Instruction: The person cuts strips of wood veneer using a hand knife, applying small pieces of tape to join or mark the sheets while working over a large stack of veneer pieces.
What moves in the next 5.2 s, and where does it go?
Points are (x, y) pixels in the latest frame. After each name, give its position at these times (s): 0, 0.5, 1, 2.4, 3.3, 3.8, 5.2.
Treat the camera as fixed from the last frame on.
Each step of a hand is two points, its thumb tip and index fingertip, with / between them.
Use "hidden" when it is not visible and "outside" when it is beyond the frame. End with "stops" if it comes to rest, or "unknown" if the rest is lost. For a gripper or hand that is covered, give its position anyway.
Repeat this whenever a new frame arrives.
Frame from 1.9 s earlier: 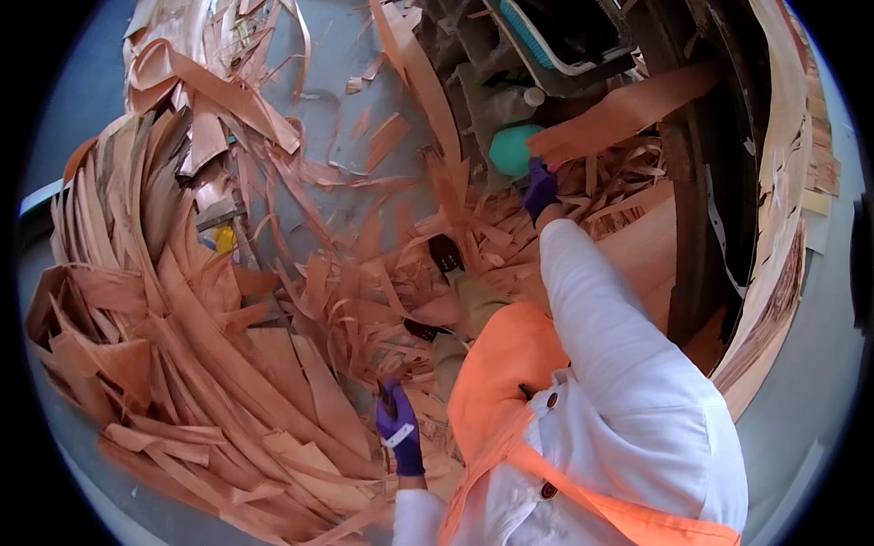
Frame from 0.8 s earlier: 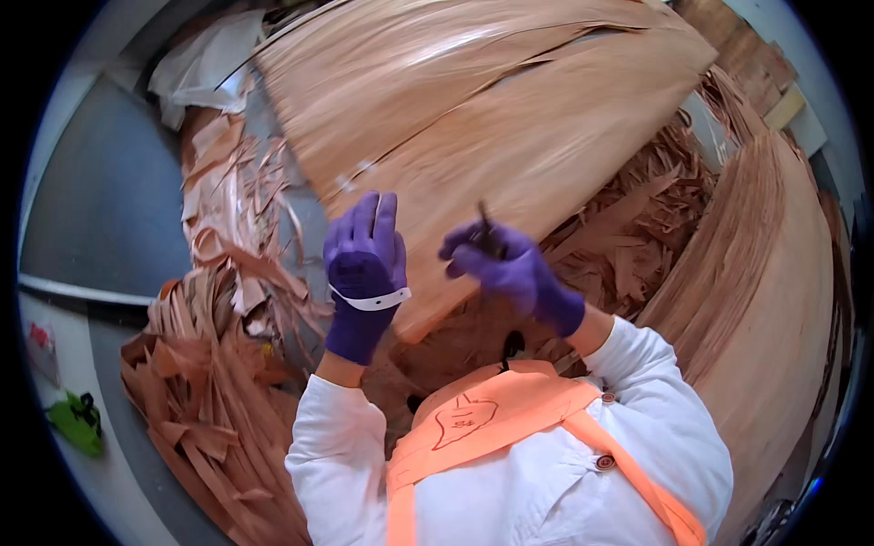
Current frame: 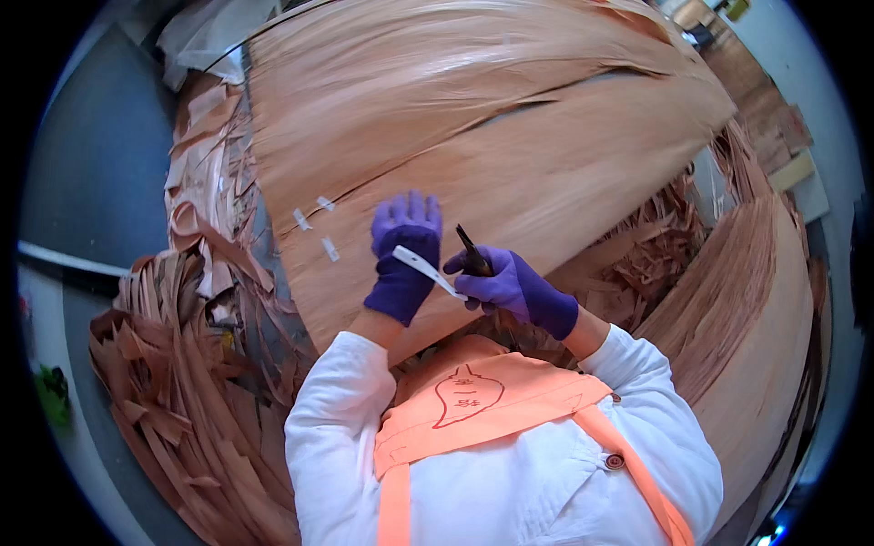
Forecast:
hand knife with brown handle: (477, 262) (442, 259) (468, 218) (462, 152) (407, 165) (398, 166) (411, 186)
large split veneer sheet: (457, 143) (457, 143) (450, 156) (429, 155) (423, 150) (419, 139) (419, 139)
short white perforated tape piece: (426, 269) (405, 273) (425, 226) (430, 137) (371, 159) (364, 165) (375, 188)
left hand: (421, 223)/(424, 199) (380, 221)/(382, 200) (274, 236)/(277, 242) (342, 217)/(335, 207) (332, 213)/(329, 210) (330, 212)/(327, 202) (359, 194)/(359, 184)
right hand: (455, 281)/(448, 275) (427, 274)/(425, 279) (445, 218)/(442, 226) (453, 135)/(450, 132) (392, 151)/(391, 151) (380, 157)/(380, 157) (389, 185)/(395, 177)

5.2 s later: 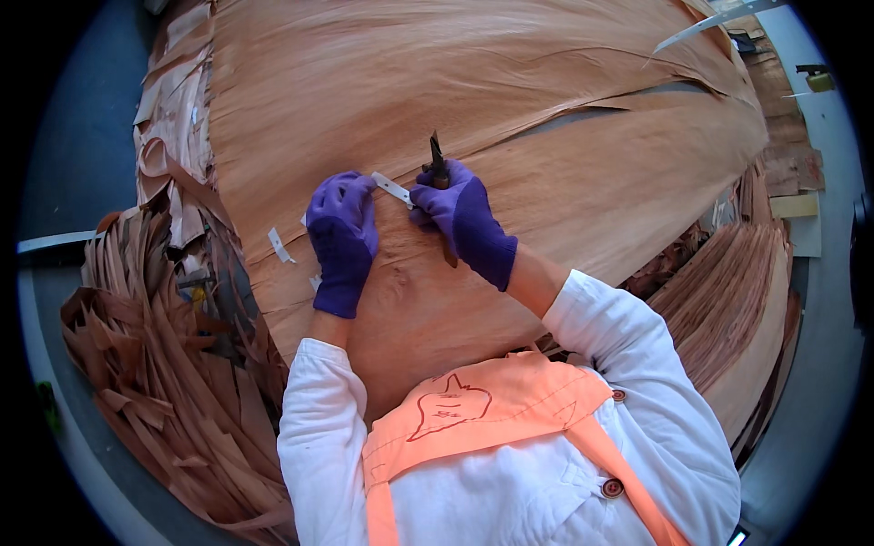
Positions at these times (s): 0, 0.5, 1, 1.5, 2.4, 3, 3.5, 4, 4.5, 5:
hand knife with brown handle: (442, 194) (455, 217) (454, 214) (468, 218) (736, 65) (724, 8) (635, 134) (613, 223) (581, 213) (558, 217)
short white perforated tape piece: (392, 188) (407, 201) (404, 199) (409, 203) (504, 121) (647, 63) (636, 160) (639, 214) (565, 199) (524, 233)
white perforated tape feed from dispenser: (696, 27) (696, 27) (696, 27) (696, 27) (696, 27) outside (668, 9) (646, 16) stops
left hand: (368, 195)/(370, 180) (372, 213)/(384, 179) (374, 214)/(399, 188) (378, 219)/(415, 193) (448, 144)/(456, 109) (581, 65)/(579, 18) (551, 152)/(564, 100) (544, 207)/(582, 164) (486, 223)/(498, 217) (420, 212)/(406, 200)
right hand: (412, 188)/(421, 176) (428, 198)/(431, 199) (424, 210)/(429, 201) (442, 214)/(442, 207) (722, 45)/(717, 21) outside (640, 100)/(615, 87) (606, 199)/(577, 221) (559, 216)/(549, 219) (539, 232)/(534, 231)

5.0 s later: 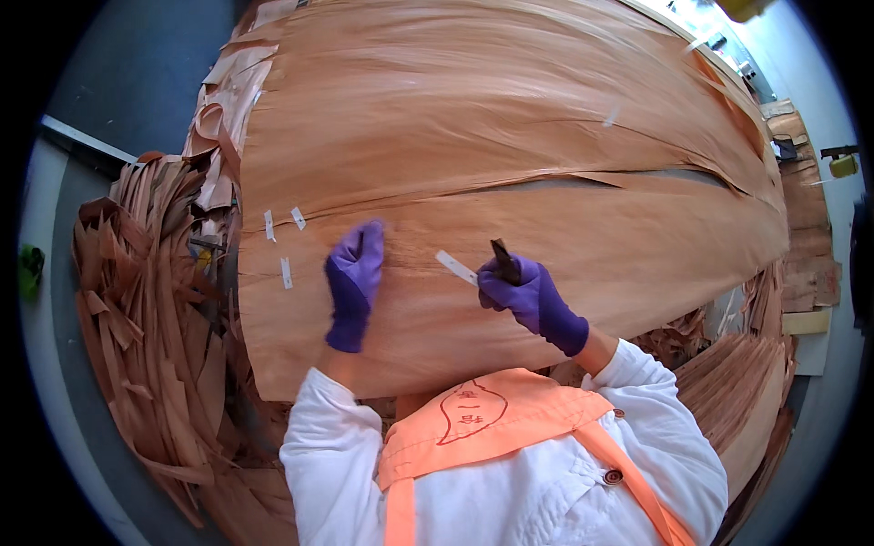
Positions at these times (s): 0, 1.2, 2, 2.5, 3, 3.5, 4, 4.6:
hand knife with brown handle: (508, 269) (394, 212) (565, 254) (706, 133) (653, 90) (622, 287) (641, 288) (637, 243)
short white perforated tape piece: (457, 268) (353, 202) (375, 213) stops
white perforated tape feed from dispenser: (631, 98) (631, 98) (631, 98) (631, 98) outside (538, 72) (610, 127) (526, 28)
long white perforated tape strip: hidden hidden hidden hidden hidden hidden (622, 292) (632, 213)
left hand: (385, 232)/(381, 221) (348, 222)/(329, 188) (356, 193)/(344, 159) (390, 180)/(379, 144) (526, 14)/outside (582, 256)/(588, 258) (595, 249)/(598, 242) (519, 184)/(516, 172)
right hand: (485, 277)/(483, 277) (369, 207)/(372, 211) (547, 231)/(537, 227) (697, 105)/(698, 78) (643, 55)/(620, 50) (607, 298)/(595, 300) (627, 304)/(620, 302) (639, 218)/(624, 211)

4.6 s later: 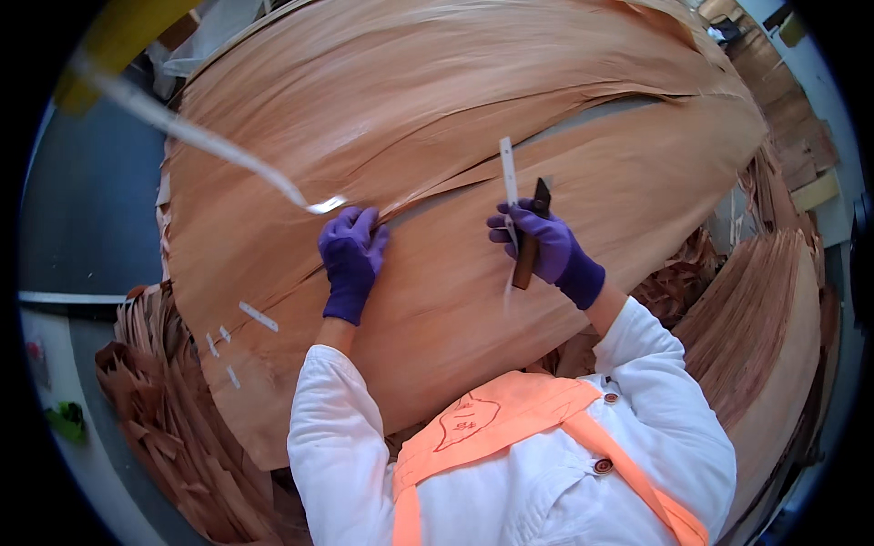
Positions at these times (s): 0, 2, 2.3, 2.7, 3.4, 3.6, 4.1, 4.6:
hand knife with brown handle: (531, 235) (462, 193) (469, 191) (469, 195) (490, 201) (589, 205) (683, 206) (676, 195)
large split veneer sheet: (451, 164) (453, 157) (450, 169) (441, 173) (503, 136) (503, 136) (503, 136) (534, 118)
long white perforated tape strip: (512, 205) (454, 216) (462, 211) (462, 213) (474, 207) (574, 201) (676, 205) (668, 193)
left hand: (380, 229)/(372, 220) (414, 224)/(404, 212) (361, 269)/(340, 242) (355, 276)/(336, 251) (408, 254)/(401, 224) (410, 248)/(403, 219) (475, 181)/(460, 149) (492, 140)/(489, 126)
right hand: (520, 208)/(505, 204) (437, 192)/(437, 192) (438, 192)/(439, 193) (440, 193)/(441, 193) (469, 181)/(460, 183) (580, 178)/(566, 176) (682, 186)/(673, 181) (672, 177)/(662, 175)

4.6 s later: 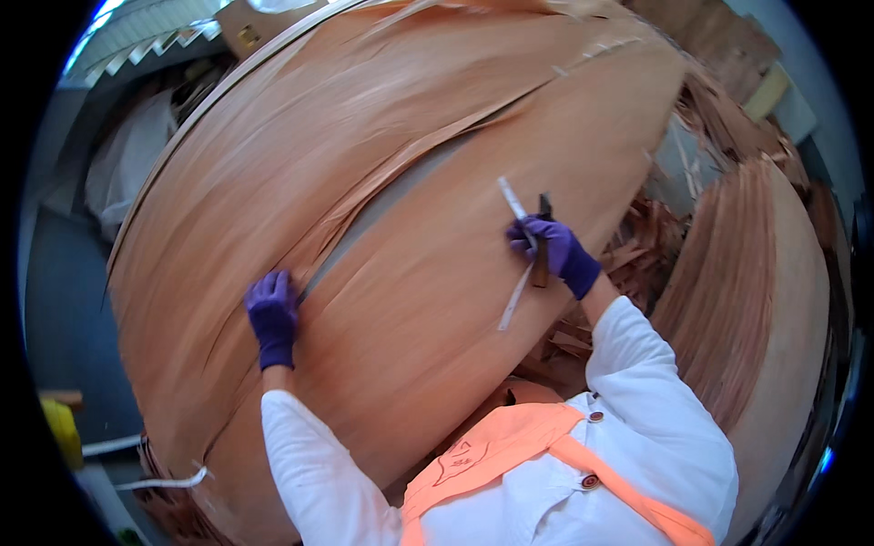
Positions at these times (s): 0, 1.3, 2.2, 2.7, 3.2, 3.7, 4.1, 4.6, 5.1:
hand knife with brown handle: (542, 242) (501, 148) (558, 163) (572, 92) (545, 89) (524, 98) (521, 99) (600, 48) (597, 103)
large split veneer sheet: (369, 205) (414, 180) (443, 183) (450, 182) (446, 187) (445, 179) stops
long white perforated tape strip: (530, 243) (486, 152) (546, 169) (562, 99) (555, 96) (508, 92) (506, 92) (606, 70) (588, 104)
left hand: (292, 290)/(284, 276) (373, 184)/(368, 180) (381, 215)/(385, 190) (381, 227)/(379, 202) (408, 231)/(387, 204) (409, 221)/(392, 193) (525, 126)/(523, 110) stops
right hand: (529, 220)/(516, 223) (489, 137)/(476, 139) (539, 151)/(526, 159) (560, 98)/(553, 95) (543, 95)/(541, 90) (529, 101)/(528, 96) (530, 100)/(528, 97) (602, 55)/(599, 48) (584, 86)/(576, 95)

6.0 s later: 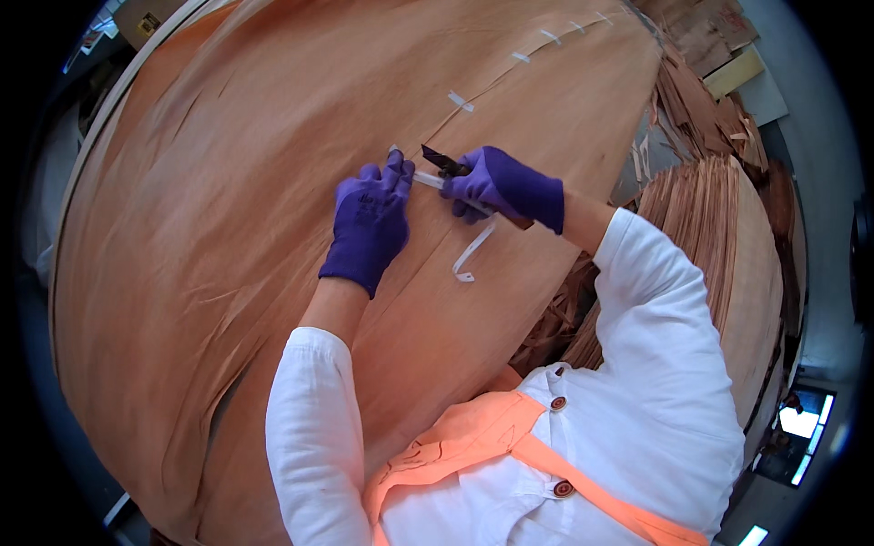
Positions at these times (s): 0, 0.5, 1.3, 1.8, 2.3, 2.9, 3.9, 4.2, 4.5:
hand knife with brown handle: (471, 182) (640, 214) (442, 295) (471, 300) (535, 262) (456, 295) (359, 285) (388, 306) (383, 276)
long white perforated tape strip: (478, 207) (602, 219) (435, 315) (458, 321) (535, 284) (438, 317) (357, 307) (346, 298) (352, 290)
left hand: (389, 206)/(404, 164) (384, 228)/(389, 191) (399, 332)/(395, 306) (408, 326)/(409, 291) (415, 323)/(417, 288) (320, 318)/(283, 285) (324, 310)/(312, 276) stops
right hand: (445, 187)/(449, 192) (615, 232)/(598, 222) (426, 310)/(412, 259) (451, 314)/(449, 305) (525, 280)/(525, 280) (434, 309)/(430, 301) (331, 291)/(338, 299) (357, 311)/(365, 317) (380, 294)/(387, 297)

